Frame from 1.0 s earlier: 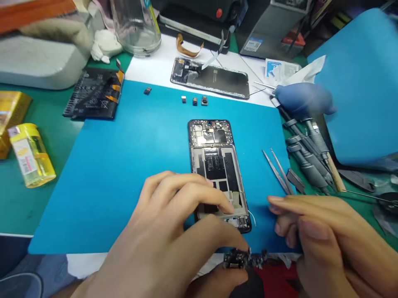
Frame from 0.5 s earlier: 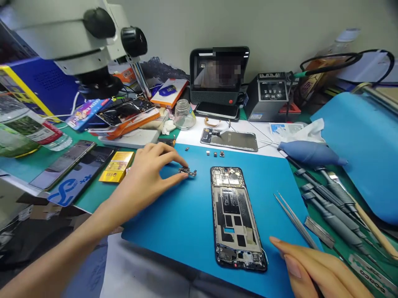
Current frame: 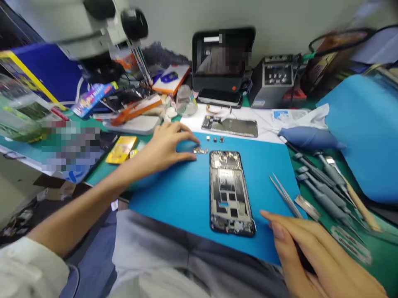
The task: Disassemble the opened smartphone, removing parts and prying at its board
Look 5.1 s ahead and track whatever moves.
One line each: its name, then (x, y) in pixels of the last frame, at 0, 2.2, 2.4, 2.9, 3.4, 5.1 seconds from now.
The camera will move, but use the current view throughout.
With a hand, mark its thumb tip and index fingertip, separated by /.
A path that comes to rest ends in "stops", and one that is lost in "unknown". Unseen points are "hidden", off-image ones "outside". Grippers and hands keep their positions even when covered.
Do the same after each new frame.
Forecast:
silver and black speaker module: (242, 226) (238, 217) (235, 215) (227, 211) (235, 213) hidden
left hand: (195, 154)/(194, 140) (215, 212)/(211, 211) (215, 214)/(211, 211) (222, 209)/(222, 207) (223, 205)/(224, 211) (222, 204)/(222, 220)

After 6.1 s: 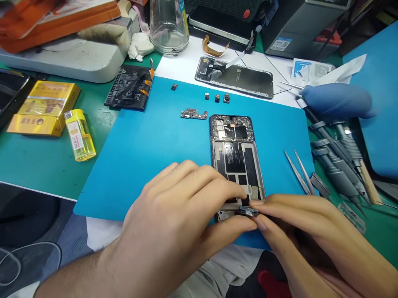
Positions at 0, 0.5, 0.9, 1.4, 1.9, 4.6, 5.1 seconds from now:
left hand: (252, 213)/(240, 198) (253, 218)/(232, 210) (249, 209)/(236, 205) (231, 199)/(235, 203) (233, 201)/(241, 206) (250, 225)/(255, 198) (245, 223)/(262, 208)
right hand: (253, 209)/(249, 204) (257, 212)/(251, 211) (254, 214)/(251, 209) (253, 215)/(252, 210) (251, 215)/(252, 206) (253, 207)/(236, 203) (260, 216)/(244, 206)

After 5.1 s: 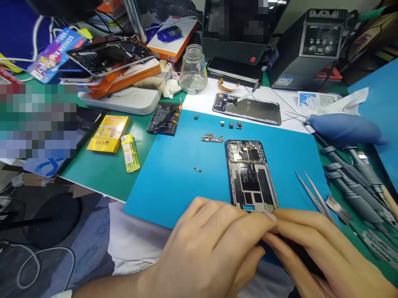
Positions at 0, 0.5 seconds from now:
left hand: (257, 233)/(270, 220) (262, 243)/(265, 230)

